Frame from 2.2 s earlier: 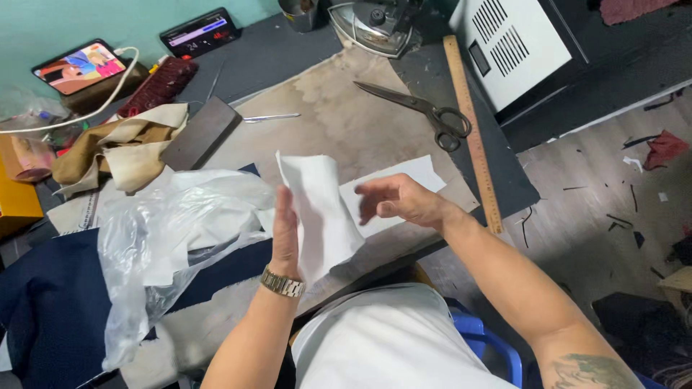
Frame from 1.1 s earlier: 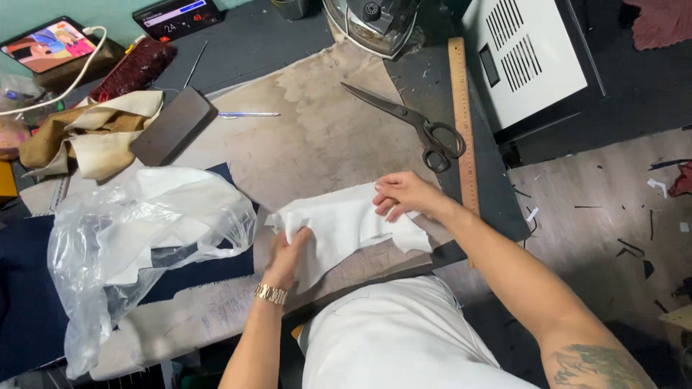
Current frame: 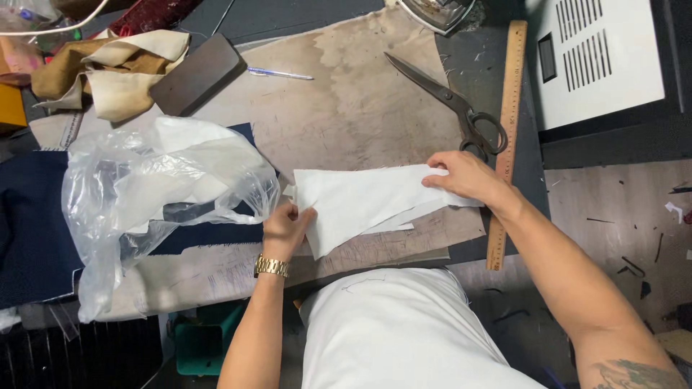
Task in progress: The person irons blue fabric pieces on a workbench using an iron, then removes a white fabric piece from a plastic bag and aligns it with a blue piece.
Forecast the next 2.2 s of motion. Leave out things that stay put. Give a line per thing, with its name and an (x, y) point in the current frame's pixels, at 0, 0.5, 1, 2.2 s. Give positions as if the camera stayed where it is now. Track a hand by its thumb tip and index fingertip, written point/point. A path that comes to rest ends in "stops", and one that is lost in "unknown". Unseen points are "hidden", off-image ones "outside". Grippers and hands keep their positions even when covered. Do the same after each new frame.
left hand: (312, 212)/(302, 221) (307, 222)/(300, 235) (304, 219)/(298, 234) (226, 254)/(214, 261)
right hand: (424, 179)/(428, 166) (436, 170)/(439, 153) (441, 181)/(444, 163) (413, 172)/(423, 159)

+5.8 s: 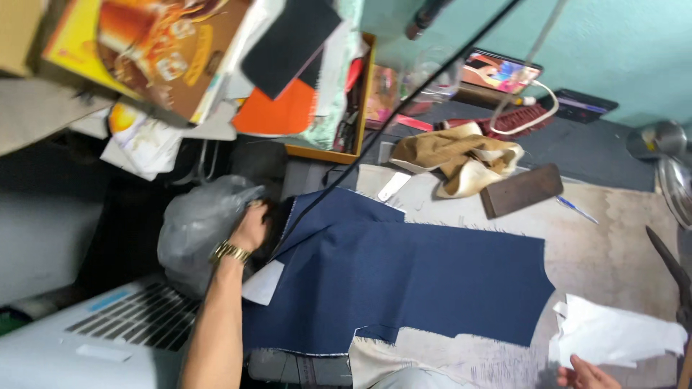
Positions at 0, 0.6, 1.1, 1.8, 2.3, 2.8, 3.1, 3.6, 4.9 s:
clear plastic bag of white fabric: (205, 229) (215, 216) (307, 254) hidden hidden hidden hidden hidden hidden
navy blue fabric panel: (416, 281) (416, 281) (397, 258) (514, 259) (560, 235) (560, 235) (560, 235) (568, 228) (561, 297)
left hand: (267, 218)/(273, 214) (250, 230)/(245, 217) (444, 344)/(446, 338) (490, 280)/(482, 262) (613, 336)/(595, 318) (578, 335)/(591, 324) (562, 296)/(553, 288) (586, 241)/(567, 231) (556, 329)/(558, 330)

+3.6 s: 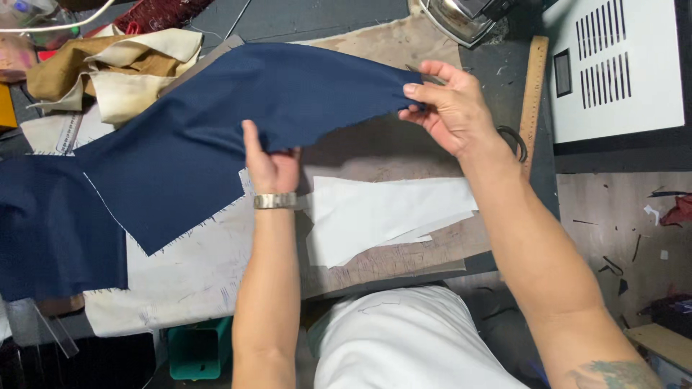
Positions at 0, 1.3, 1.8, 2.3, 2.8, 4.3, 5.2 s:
navy blue fabric panel: (247, 113) (299, 194) stops
left hand: (253, 122)/(265, 116) (245, 234)/(247, 235) (252, 240)/(254, 240) (285, 235)/(286, 236) (257, 247)/(232, 242) (259, 234)/(251, 208) (346, 207)/(351, 191)
right hand: (404, 90)/(419, 68) (432, 205)/(439, 188) (429, 207)/(435, 191) (429, 206)/(436, 190) (473, 198)/(474, 191) (445, 199)/(444, 193) (471, 185)/(469, 179)

